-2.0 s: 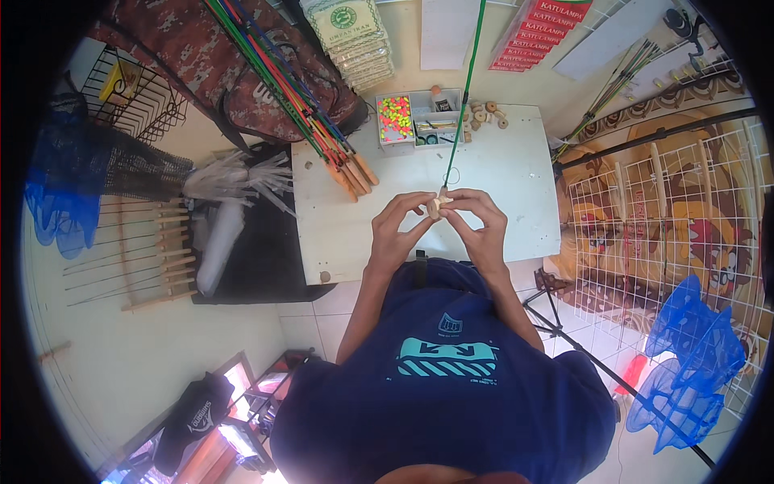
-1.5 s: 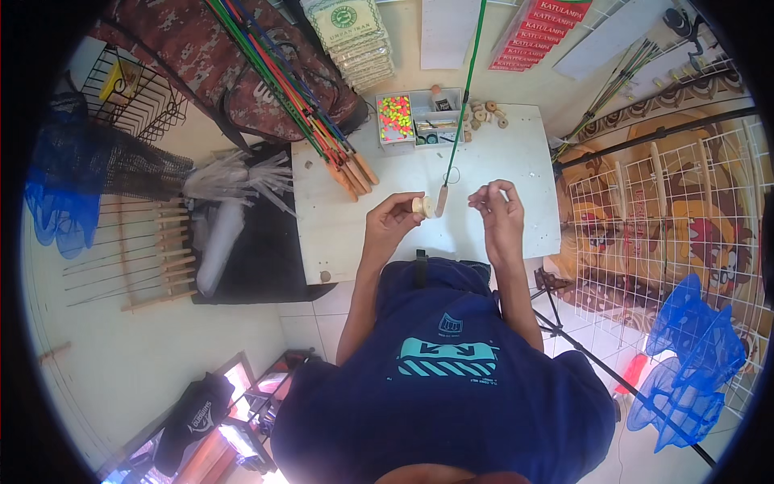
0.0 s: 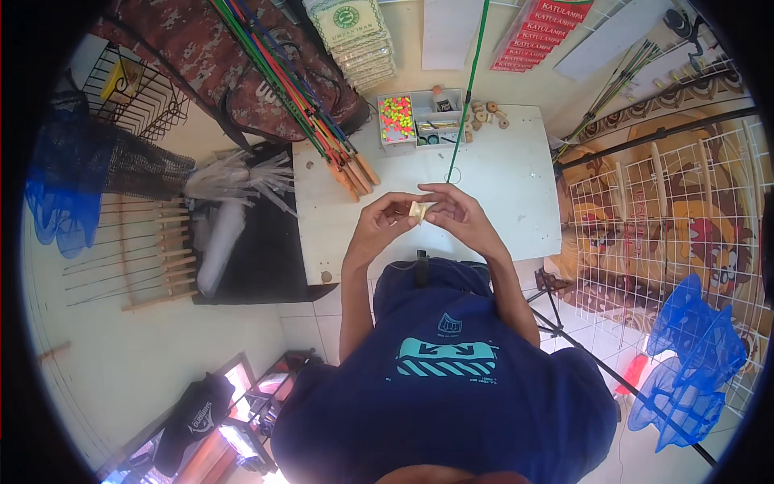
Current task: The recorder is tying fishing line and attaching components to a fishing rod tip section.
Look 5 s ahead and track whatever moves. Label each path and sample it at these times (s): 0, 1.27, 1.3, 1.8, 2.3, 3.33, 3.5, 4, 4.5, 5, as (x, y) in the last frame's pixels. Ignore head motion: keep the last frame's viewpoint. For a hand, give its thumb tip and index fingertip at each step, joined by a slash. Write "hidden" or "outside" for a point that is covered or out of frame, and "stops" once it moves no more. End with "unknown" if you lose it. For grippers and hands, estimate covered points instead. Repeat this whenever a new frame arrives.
small wooden line spool: (417, 211) (335, 223) (339, 225) hidden hidden (369, 233) stops
left hand: (414, 220)/(415, 198) (344, 221)/(332, 213) (349, 226)/(338, 216) (407, 215)/(406, 197) (406, 203)/(407, 205) (310, 207)/(309, 210) (343, 205)/(336, 197) (467, 198)/(466, 178) (444, 185)/(436, 174) (478, 211)/(478, 187)
right hand: (428, 218)/(422, 190) (590, 181)/(579, 185) (580, 180)/(570, 184) (441, 228)/(442, 227) (486, 198)/(486, 203) (552, 189)/(549, 183) (533, 186)/(528, 177) (474, 191)/(475, 182) (481, 194)/(486, 186) (475, 206)/(477, 197)

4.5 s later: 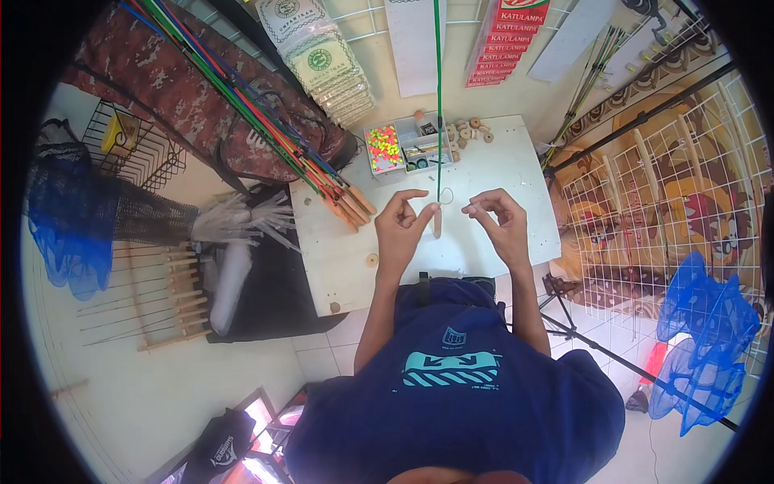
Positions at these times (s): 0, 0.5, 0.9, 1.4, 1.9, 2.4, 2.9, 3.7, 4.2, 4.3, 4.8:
left hand: (434, 207)/(426, 197) (469, 227)/(467, 204) (473, 225)/(470, 229) (374, 213)/(375, 215) (285, 255)/(291, 260) (399, 251)/(383, 255) (511, 221)/(506, 205) (433, 233)/(432, 231) (444, 266)/(439, 259) (446, 262)/(441, 257) (417, 244)/(414, 245)
right hand: (471, 210)/(475, 202) (467, 223)/(467, 214) (496, 219)/(495, 218) (553, 202)/(548, 197) (569, 209)/(569, 208) (529, 206)/(526, 202) (518, 209)/(515, 202) (532, 208)/(533, 194) (482, 241)/(478, 232) (479, 243)/(473, 233) (475, 212)/(470, 216)

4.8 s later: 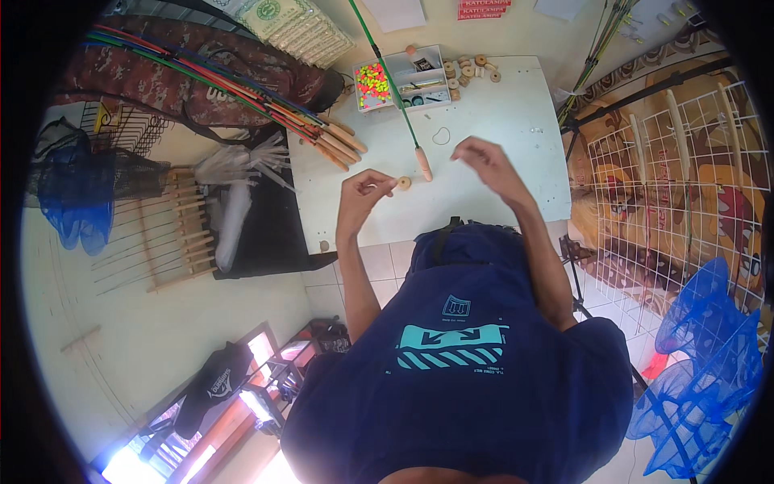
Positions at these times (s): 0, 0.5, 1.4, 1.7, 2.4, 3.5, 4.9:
green fishing rod with wooden handle: (387, 74) (387, 74) (387, 74) (387, 74) (387, 74) (387, 74) (370, 36)
left hand: (393, 187)/(391, 188) (316, 201)/(316, 201) (398, 186)/(398, 176) (235, 218)/(236, 221) (402, 183)/(402, 177) (318, 181)/(321, 184) (385, 53)/(376, 39)
right hand: (458, 156)/(454, 160) (578, 117)/(570, 117) (444, 169)/(451, 169) (559, 134)/(557, 146) (459, 170)/(464, 171) (548, 151)/(549, 160) (415, 80)/(419, 63)

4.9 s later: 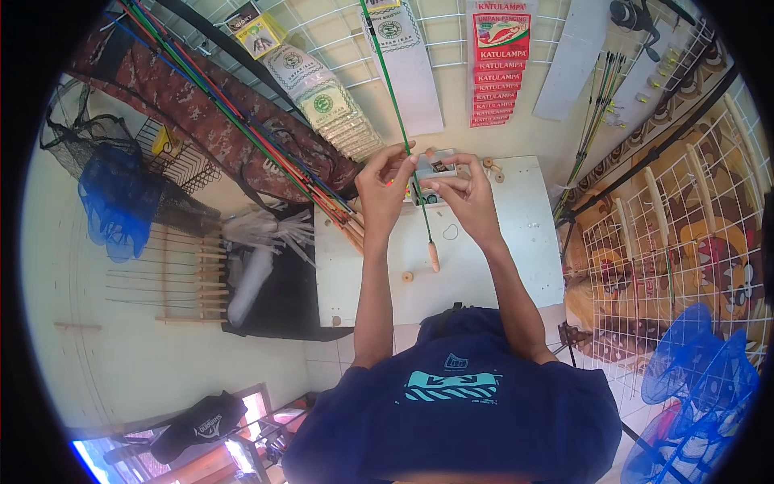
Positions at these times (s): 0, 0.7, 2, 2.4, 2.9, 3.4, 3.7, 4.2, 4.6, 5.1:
green fishing rod with wooden handle: (408, 148) (409, 170) (408, 173) (413, 174) (417, 174) (420, 174) (421, 173) (424, 171) (418, 170) (415, 171)
left hand: (415, 159)/(408, 146) (417, 183)/(412, 171) (415, 199)/(410, 187) (418, 200)/(413, 189) (423, 201)/(418, 190) (423, 202)/(419, 190) (426, 202)/(420, 190) (431, 202)/(427, 190) (429, 199)/(428, 194) (430, 206)/(423, 196)
right hand: (436, 183)/(439, 169) (434, 199)/(430, 189) (429, 207)/(432, 202) (430, 209)/(432, 203) (433, 207)/(436, 201) (434, 208)/(437, 203) (434, 205)/(437, 199) (436, 202)/(439, 194) (432, 203)/(437, 197) (435, 210)/(439, 198)

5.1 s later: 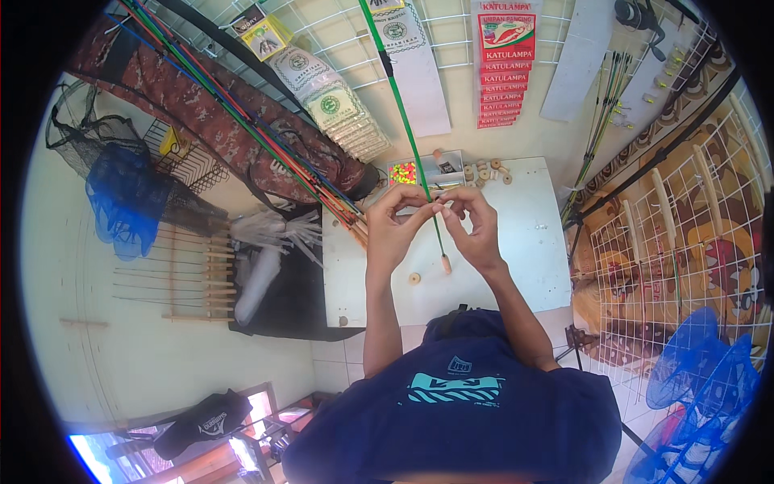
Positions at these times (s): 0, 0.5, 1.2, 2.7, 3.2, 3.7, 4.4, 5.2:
green fishing rod with wooden handle: (421, 173) (420, 176) (413, 175) (403, 183) (401, 181) (410, 180) (418, 179) (418, 179)
left hand: (436, 209)/(429, 198) (434, 213)/(425, 202) (426, 211)/(419, 200) (445, 215)/(443, 197) (433, 202)/(429, 185) (407, 195)/(421, 180) stops
right hand: (441, 213)/(445, 200) (440, 212)/(439, 201) (441, 224)/(443, 219) (445, 221)/(453, 210) (440, 213)/(440, 207) (441, 211)/(446, 207) (436, 211)/(439, 208) (436, 209)/(438, 205)

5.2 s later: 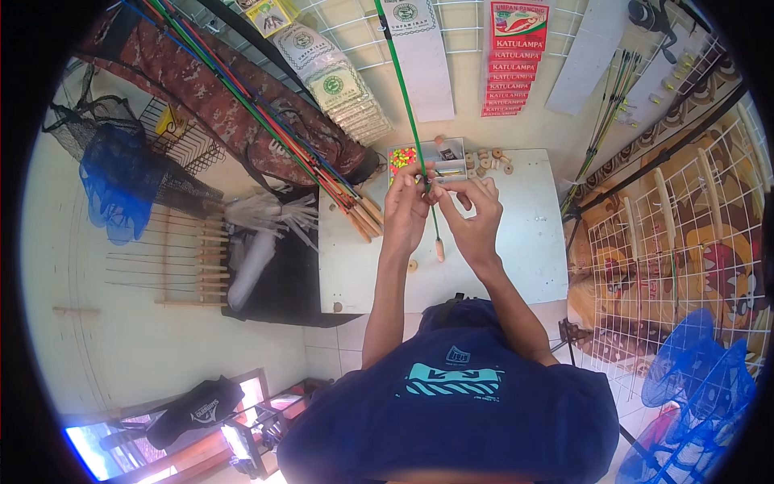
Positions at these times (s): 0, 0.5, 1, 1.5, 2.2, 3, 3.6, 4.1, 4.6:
green fishing rod with wooden handle: (422, 163) (427, 162) (423, 161) (423, 161) (428, 161) (420, 159) (416, 159) (416, 159) (440, 149)
left hand: (406, 176)/(423, 162) (417, 179)/(423, 172) (426, 180)/(424, 177) (426, 181)/(420, 180) (432, 184)/(426, 181) (429, 177)/(431, 176) (428, 176)/(428, 177) (436, 182)/(435, 181) (449, 186)/(450, 183)
right hand: (439, 195)/(441, 191) (438, 193)/(439, 187) (437, 194)/(438, 185) (449, 181)/(450, 168) (443, 177)/(451, 167) (442, 153)/(454, 147) (447, 178)/(443, 161) (458, 189)/(458, 182) (452, 184)/(452, 177)

